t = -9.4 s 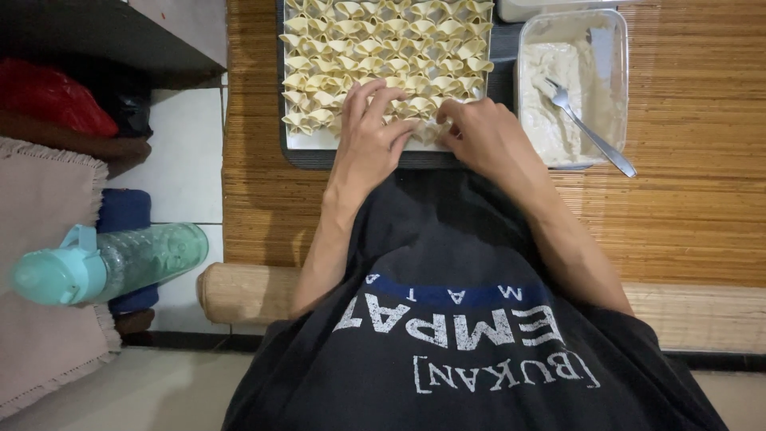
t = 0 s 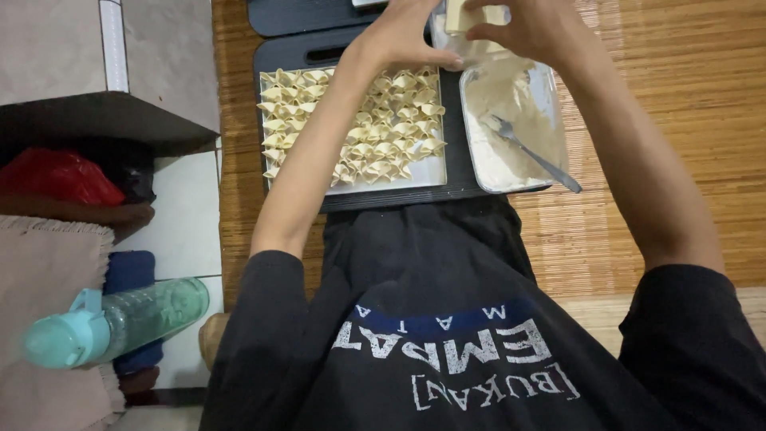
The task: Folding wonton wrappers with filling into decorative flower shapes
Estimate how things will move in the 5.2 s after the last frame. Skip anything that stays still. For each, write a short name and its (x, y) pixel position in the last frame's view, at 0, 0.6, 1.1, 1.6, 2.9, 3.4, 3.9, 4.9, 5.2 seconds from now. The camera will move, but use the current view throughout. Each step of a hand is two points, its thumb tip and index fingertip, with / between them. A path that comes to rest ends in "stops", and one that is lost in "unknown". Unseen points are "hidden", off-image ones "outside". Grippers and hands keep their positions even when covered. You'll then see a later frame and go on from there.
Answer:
square yellow wonton wrapper: (458, 17) (434, 53) (406, 93) (395, 152) (423, 160) (443, 153) (478, 126) (492, 136) (499, 142)
metal fork: (534, 154) (534, 154) (534, 154) (534, 154) (583, 93) (687, 57) (658, 76) (604, 112) (604, 114)
left hand: (453, 67)/outside (467, 47)/(441, 32) (369, 67)/(418, 59) (386, 145)/(403, 113) (421, 161)/(436, 125) (444, 157)/(450, 114) (453, 111)/(490, 81) (473, 115)/(518, 72) (481, 122)/(530, 83)

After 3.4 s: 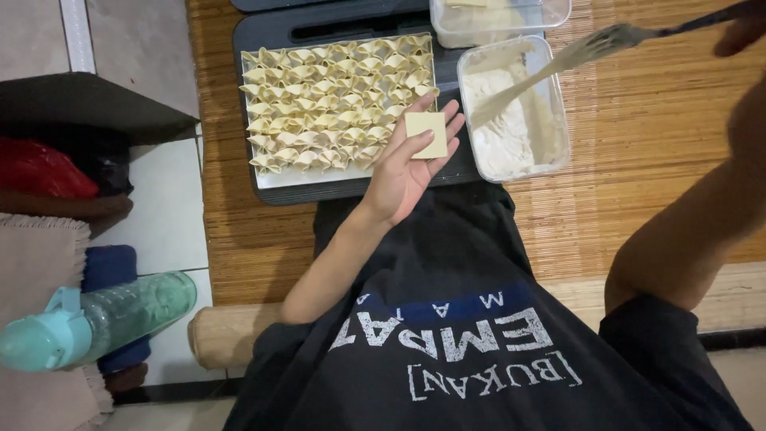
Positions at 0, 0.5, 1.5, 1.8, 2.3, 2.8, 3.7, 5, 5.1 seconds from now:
square yellow wonton wrapper: (426, 135) (461, 105) (475, 113) (483, 120) (483, 113) (482, 98) (479, 89) (484, 117) (482, 120)
metal fork: (670, 30) (641, 51) (588, 89) (587, 91) (615, 81) (662, 65) (605, 84) (629, 73) (624, 71)
left hand: (428, 138)/(432, 94) (435, 89)/(472, 57) (455, 91)/(501, 45) (463, 99)/(513, 57) (458, 101)/(504, 66) (451, 104)/(489, 86) (457, 116)/(480, 99) (463, 100)/(493, 87) (469, 104)/(494, 97)

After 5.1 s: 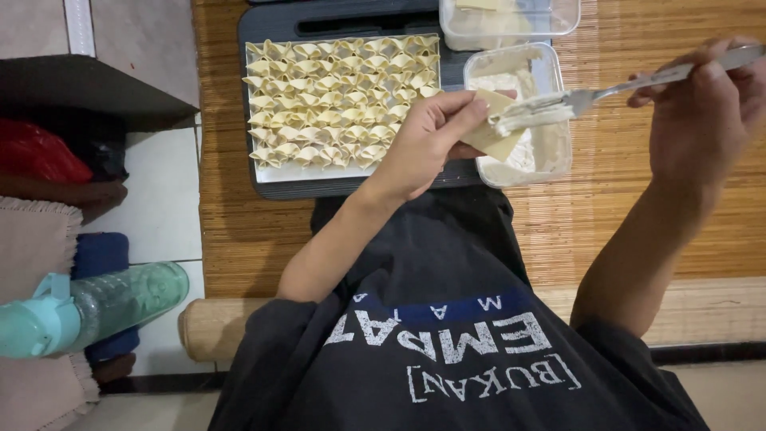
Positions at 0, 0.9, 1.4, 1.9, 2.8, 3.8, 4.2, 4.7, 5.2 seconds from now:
square yellow wonton wrapper: (494, 125) (484, 93) (486, 94) (490, 92) (479, 87) (475, 81) (473, 79) (466, 84) (454, 80)
metal fork: (630, 86) (623, 82) (616, 106) (615, 103) (630, 85) (658, 75) (630, 85) (640, 92) (609, 112)
left hand: (483, 108)/(508, 102) (463, 97)/(480, 103) (454, 102)/(465, 65) (462, 104)/(465, 55) (451, 97)/(464, 56) (447, 99)/(454, 47) (453, 102)/(452, 44) (439, 95)/(438, 43) (448, 128)/(429, 45)
right hand: (703, 66)/(711, 52) (709, 94)/(713, 87) (676, 109)/(704, 96) (676, 101)/(705, 88) (740, 84)/(733, 78) outside/(747, 86) (727, 91)/(739, 88) (748, 94)/(757, 74) (652, 112)/(680, 93)

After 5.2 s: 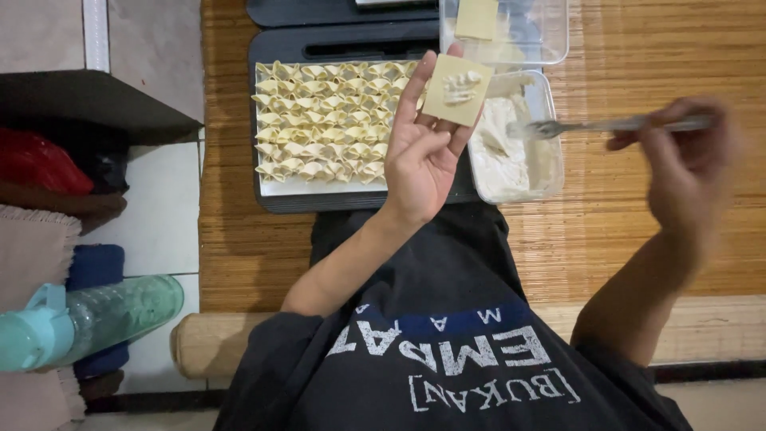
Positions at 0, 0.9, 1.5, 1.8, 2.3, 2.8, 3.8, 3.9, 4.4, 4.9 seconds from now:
square yellow wonton wrapper: (457, 90) (457, 115) (460, 123) (463, 121) (462, 122) (458, 124) (462, 120) (470, 112) (474, 98) (466, 107)
metal fork: (604, 125) (562, 133) (566, 128) stops
left hand: (450, 136)/(433, 56) (464, 138)/(426, 79) (466, 147)/(423, 86) (468, 142)/(434, 82) (469, 140)/(435, 82) (476, 141)/(444, 72) (483, 130)/(453, 94) (488, 139)/(457, 91) (459, 121)/(454, 88) (440, 110)/(442, 87)
right hand: (645, 126)/(672, 108) (540, 132)/(570, 101) (469, 153)/(495, 125) (478, 134)/(502, 115) (480, 132)/(501, 122) (483, 132)/(500, 122) (470, 120)/(481, 107) (471, 118)/(485, 102) (472, 111)/(481, 103) (482, 110)/(488, 98)

